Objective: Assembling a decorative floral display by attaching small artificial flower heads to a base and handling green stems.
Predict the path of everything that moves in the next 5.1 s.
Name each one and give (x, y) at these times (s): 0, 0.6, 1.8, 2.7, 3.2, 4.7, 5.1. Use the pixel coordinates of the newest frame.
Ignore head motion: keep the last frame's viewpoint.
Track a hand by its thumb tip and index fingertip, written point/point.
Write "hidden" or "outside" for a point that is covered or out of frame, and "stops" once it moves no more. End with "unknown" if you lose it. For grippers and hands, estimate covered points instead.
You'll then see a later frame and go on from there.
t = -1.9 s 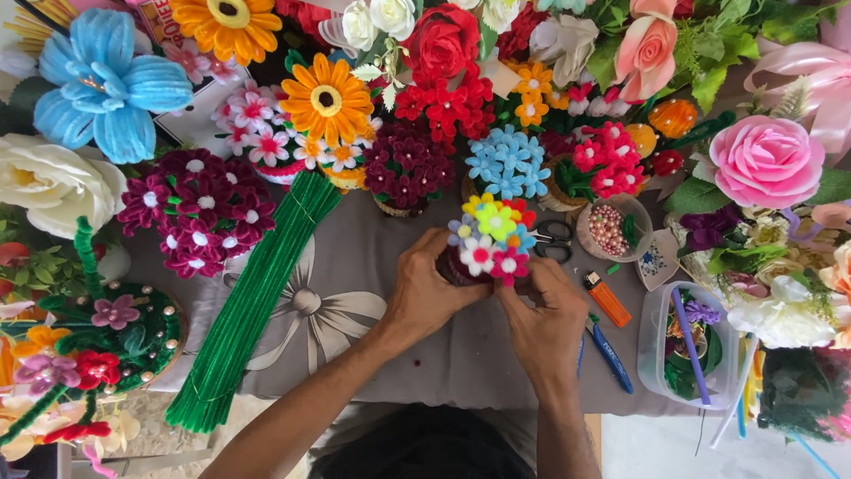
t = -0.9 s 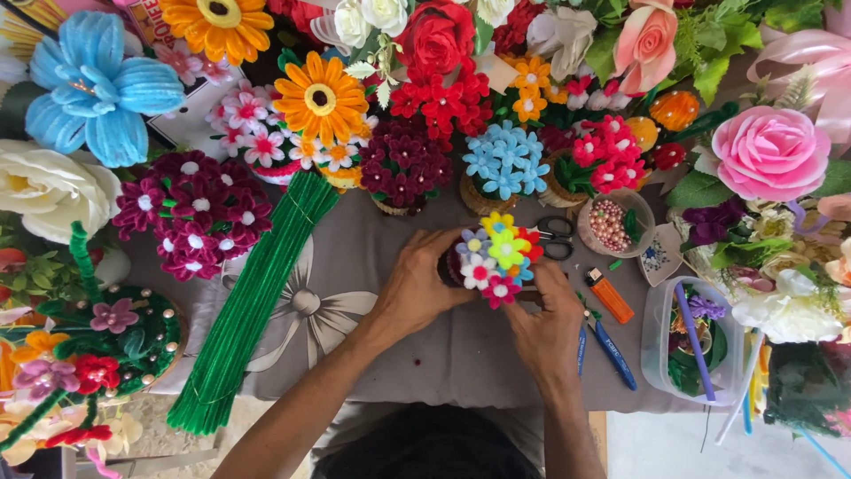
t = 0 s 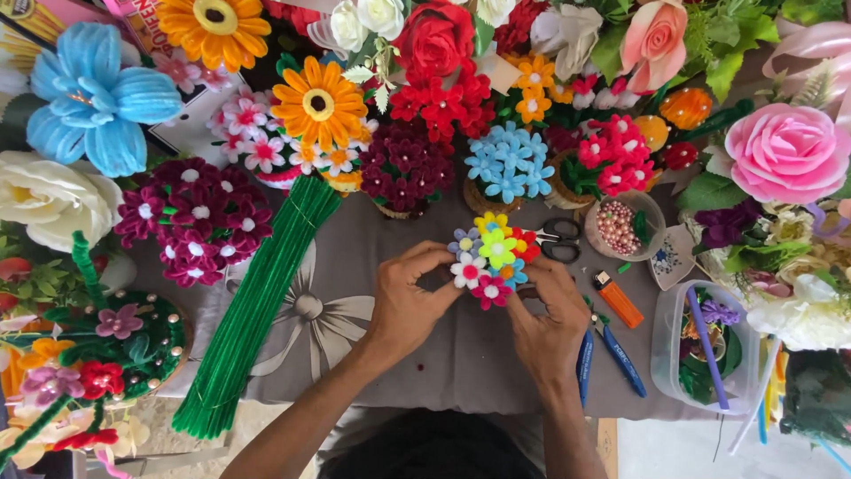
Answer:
left hand: (470, 276)/(468, 268) (468, 279)/(462, 271) (481, 291)/(471, 277) (484, 280)/(484, 270) (483, 277)/(482, 269) (480, 291)/(459, 265) (489, 302)/(454, 237)
right hand: (505, 277)/(511, 267) (507, 276)/(513, 274) (503, 278)/(510, 273) (508, 276)/(513, 274) (508, 276)/(512, 275) (505, 283)/(517, 274) (486, 306)/(510, 257)

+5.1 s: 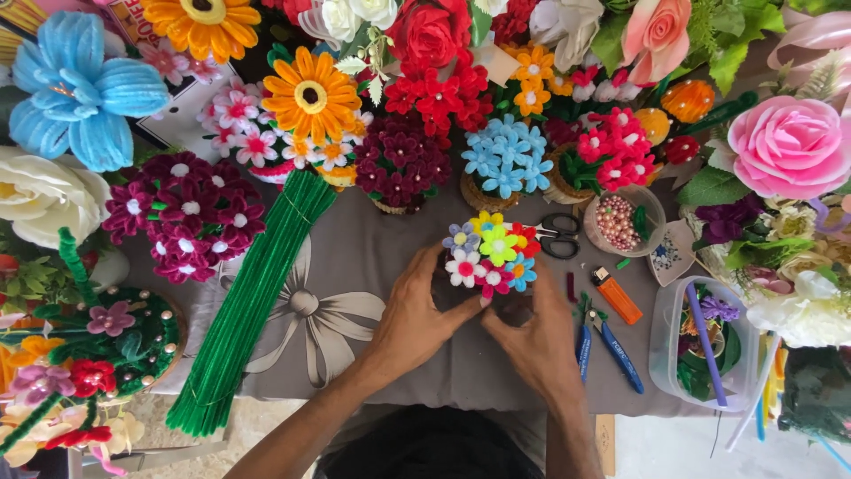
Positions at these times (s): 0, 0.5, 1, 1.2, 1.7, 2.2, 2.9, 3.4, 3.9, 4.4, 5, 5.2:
small maroon pot of multicolored pipe-cleaner flowers: (488, 258) (479, 268) (468, 282) (476, 275) (485, 271) stops
left hand: (486, 299)/(451, 233) (497, 321)/(473, 261) (469, 322)/(469, 244) (467, 316)/(469, 240) (450, 273)/(457, 249) (455, 266)/(461, 257) (452, 258)/(457, 255) (433, 271)/(446, 259) (462, 287)/(463, 265) (462, 279)/(468, 266) (465, 277)/(469, 266) (458, 273)/(468, 266)
right hand: (484, 304)/(508, 254) (476, 307)/(506, 277) (458, 317)/(492, 265) (460, 309)/(500, 261) (460, 308)/(497, 259) (464, 304)/(496, 261) (463, 307)/(497, 264) (491, 301)/(517, 265) (488, 293)/(503, 271) (490, 292)/(502, 277) (494, 288)/(501, 281) (496, 281)/(500, 283)

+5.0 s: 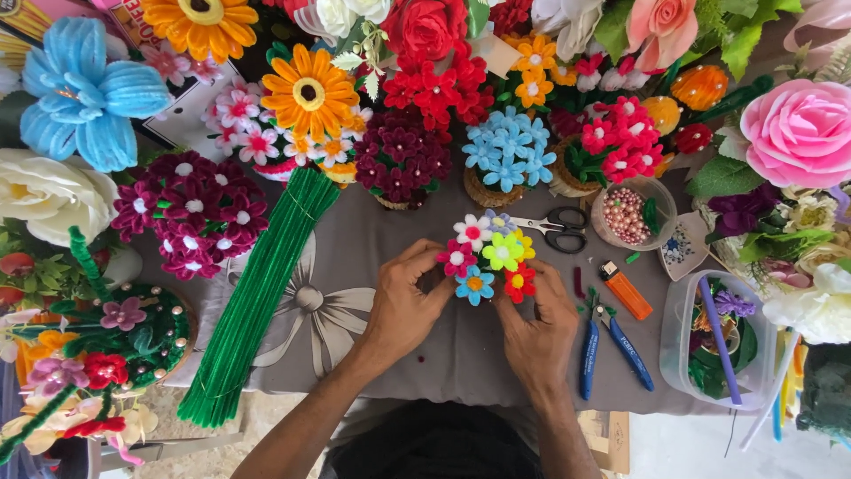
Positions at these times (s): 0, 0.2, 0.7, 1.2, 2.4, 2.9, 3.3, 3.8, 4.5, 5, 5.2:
left hand: (465, 272)/(468, 260) (458, 268)/(468, 261) (458, 270)/(468, 262) (459, 271)/(466, 264) (460, 275)/(461, 271) (461, 275)/(460, 272) (460, 277)/(461, 270) (459, 279)/(461, 270) (452, 284)/(454, 263) (427, 262)/(458, 244) (429, 244)/(461, 242)
right hand: (495, 282)/(502, 276) (496, 276)/(500, 278) (498, 275)/(501, 269) (498, 282)/(509, 274) (479, 286)/(497, 273) (490, 285)/(500, 270) (490, 284)/(499, 275) (481, 286)/(496, 273) (493, 301)/(516, 288) (461, 300)/(491, 260) (458, 303)/(487, 269)

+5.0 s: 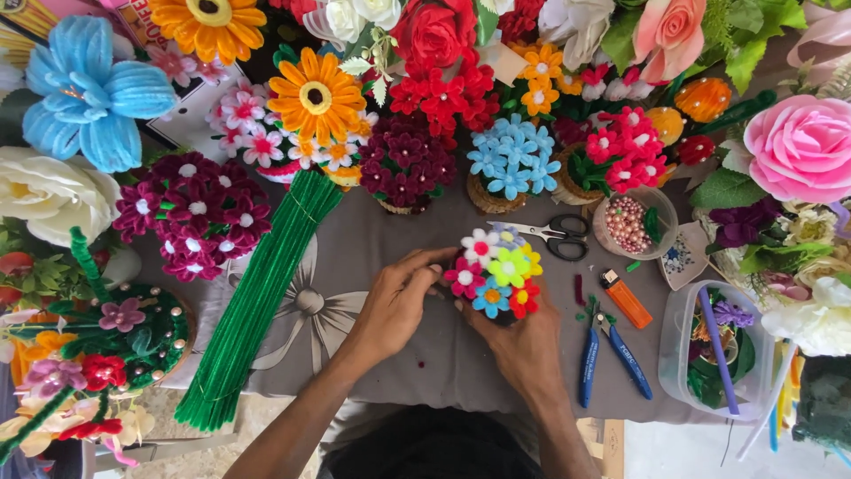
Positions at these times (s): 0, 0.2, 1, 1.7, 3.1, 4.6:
small maroon pot of multicolored pipe-cleaner flowers: (495, 275) (497, 280) (479, 277) stops
left hand: (431, 268)/(462, 251) (434, 251)/(465, 249) (458, 250)/(468, 243) (461, 248)/(468, 252) (454, 237)/(461, 257) (454, 239)/(462, 250)
right hand: (463, 307)/(494, 267) (460, 310)/(490, 276) (476, 336)/(522, 265) (513, 268)/(499, 265) (526, 268)/(511, 270) (525, 267)/(509, 273)

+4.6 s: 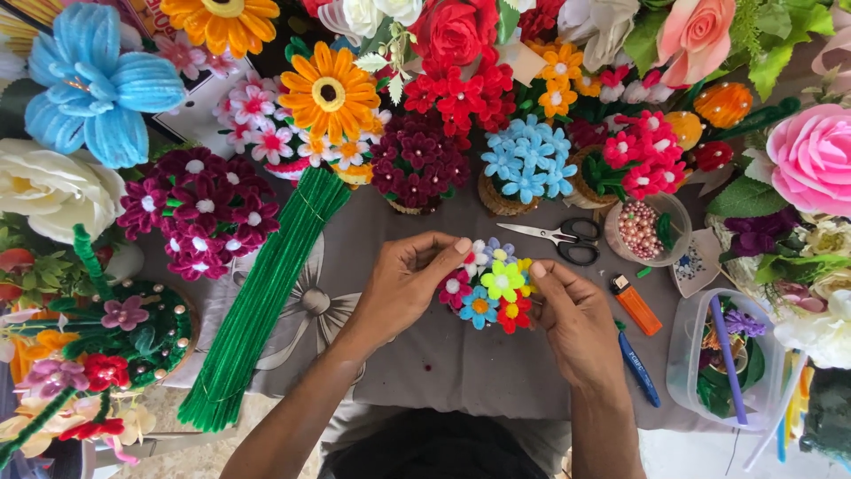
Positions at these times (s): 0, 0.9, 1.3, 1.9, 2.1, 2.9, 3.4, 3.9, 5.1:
small maroon pot of multicolored pipe-cleaner flowers: (489, 285) (495, 293) (503, 273) (504, 245) (498, 249) (479, 285) (475, 278) (494, 285) (487, 242)
left hand: (468, 245)/(475, 256) (438, 307)/(466, 266) (443, 291)/(469, 265) (469, 247)/(494, 224) (465, 248)/(491, 235) (446, 261)/(479, 251) (440, 263)/(475, 253) (452, 266)/(485, 249) (434, 267)/(474, 238)
right hand: (537, 274)/(520, 279) (478, 340)/(507, 287) (478, 324)/(510, 279) (483, 307)/(519, 255) (478, 309)/(518, 255) (462, 335)/(496, 282) (482, 353)/(537, 257) (467, 336)/(488, 291) (535, 310)/(552, 274)

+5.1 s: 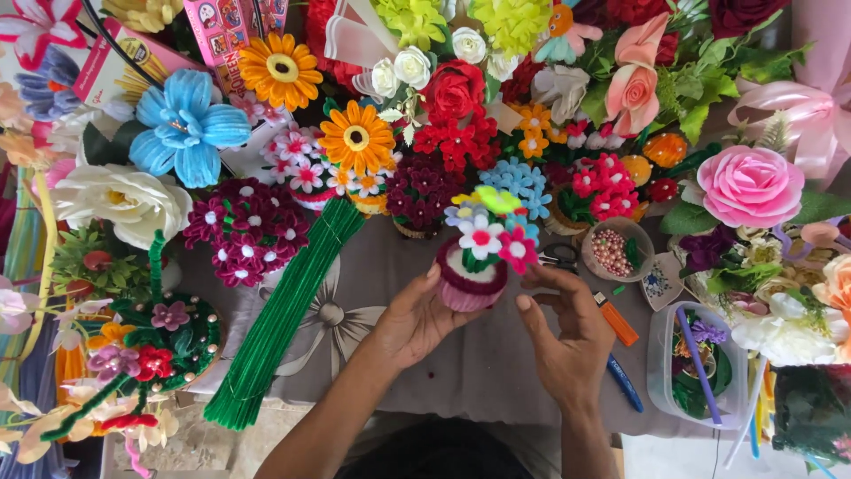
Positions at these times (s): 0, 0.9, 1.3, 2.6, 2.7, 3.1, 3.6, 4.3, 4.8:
left hand: (439, 269)/(471, 250) (469, 301)/(460, 247) (470, 302)/(459, 247) (471, 301)/(454, 244) (470, 301)/(453, 244) (476, 304)/(455, 246) (437, 242)/(460, 242) (447, 242)/(475, 245) (446, 239)/(475, 244)
right hand: (522, 300)/(535, 271) (494, 285)/(499, 265) (488, 285)/(491, 277) (483, 279)/(490, 296) (482, 279)/(490, 295) (487, 274)/(483, 284) (486, 269)/(484, 276) (490, 270)/(490, 270) (491, 272)/(491, 279)

